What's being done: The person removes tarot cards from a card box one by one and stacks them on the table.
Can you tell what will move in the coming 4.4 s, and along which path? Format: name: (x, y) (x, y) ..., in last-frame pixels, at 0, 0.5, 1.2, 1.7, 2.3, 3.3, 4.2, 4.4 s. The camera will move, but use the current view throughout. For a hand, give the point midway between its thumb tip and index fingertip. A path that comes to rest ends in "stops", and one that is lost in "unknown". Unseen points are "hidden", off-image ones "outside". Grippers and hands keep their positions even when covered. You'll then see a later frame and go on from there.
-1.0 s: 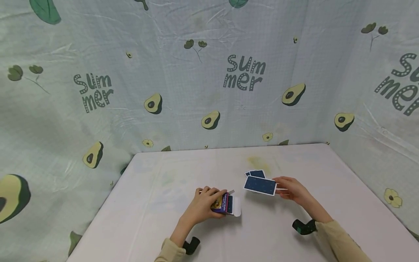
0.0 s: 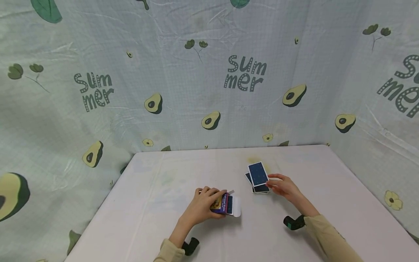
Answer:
right hand: (265, 178) (266, 179) (266, 181) (267, 187) (268, 188) (263, 188) (235, 205) (234, 204)

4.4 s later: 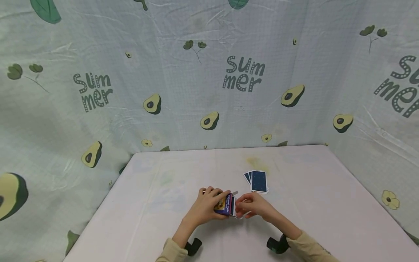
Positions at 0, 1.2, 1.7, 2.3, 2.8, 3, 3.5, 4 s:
blue-backed tarot card: hidden (233, 206) (234, 207) (237, 207) (240, 207) (241, 207) (244, 207) (246, 206)
right hand: (233, 204) (230, 204) (233, 202) (240, 199) (246, 198) (248, 198) (252, 197) (255, 196)

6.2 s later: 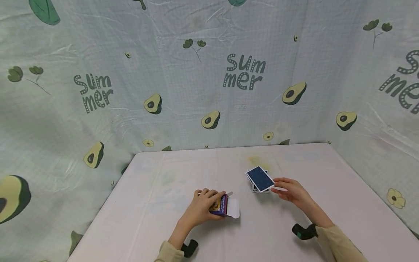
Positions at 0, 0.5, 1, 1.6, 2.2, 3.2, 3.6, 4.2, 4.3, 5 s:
purple tarot card box: (221, 205) (221, 204) (221, 205) (221, 205) (221, 205) (224, 203) (224, 201) (226, 200) (226, 200) (229, 202)
left hand: (222, 205) (223, 205) (222, 205) (222, 205) (223, 205) (225, 203) (225, 201) (228, 201) (228, 201) (231, 202)
right hand: (271, 181) (269, 181) (268, 185) (269, 188) (267, 189) (259, 190) (253, 191) (241, 195) (240, 196) (237, 199)

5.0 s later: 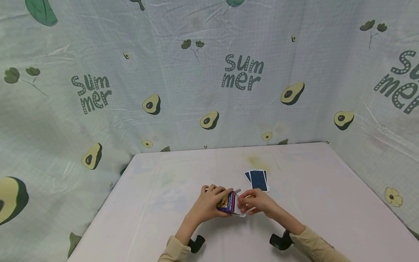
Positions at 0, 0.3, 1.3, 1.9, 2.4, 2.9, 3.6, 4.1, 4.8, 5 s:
right hand: (235, 200) (234, 200) (234, 203) (237, 201) (240, 200) (244, 199) stops

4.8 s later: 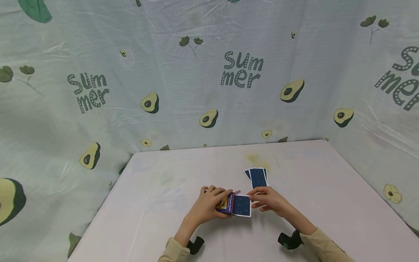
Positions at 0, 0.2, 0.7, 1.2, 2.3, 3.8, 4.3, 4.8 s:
blue-backed tarot card: (242, 206) (241, 206) (242, 207) (246, 205) (252, 198) (264, 171) (261, 171) (259, 174)
right hand: (246, 196) (245, 197) (247, 197) (255, 196) (262, 191) (271, 177) (267, 179) (266, 182)

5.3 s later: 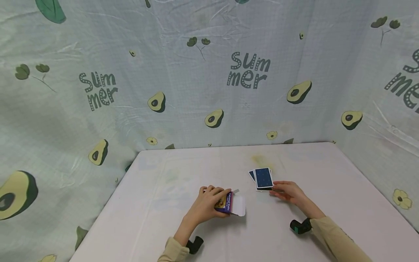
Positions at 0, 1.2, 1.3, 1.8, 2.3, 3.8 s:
purple tarot card box: (227, 202) (226, 203) (226, 203) (224, 199) (222, 189) (225, 193)
left hand: (228, 203) (228, 203) (228, 203) (225, 199) (222, 189) (224, 194)

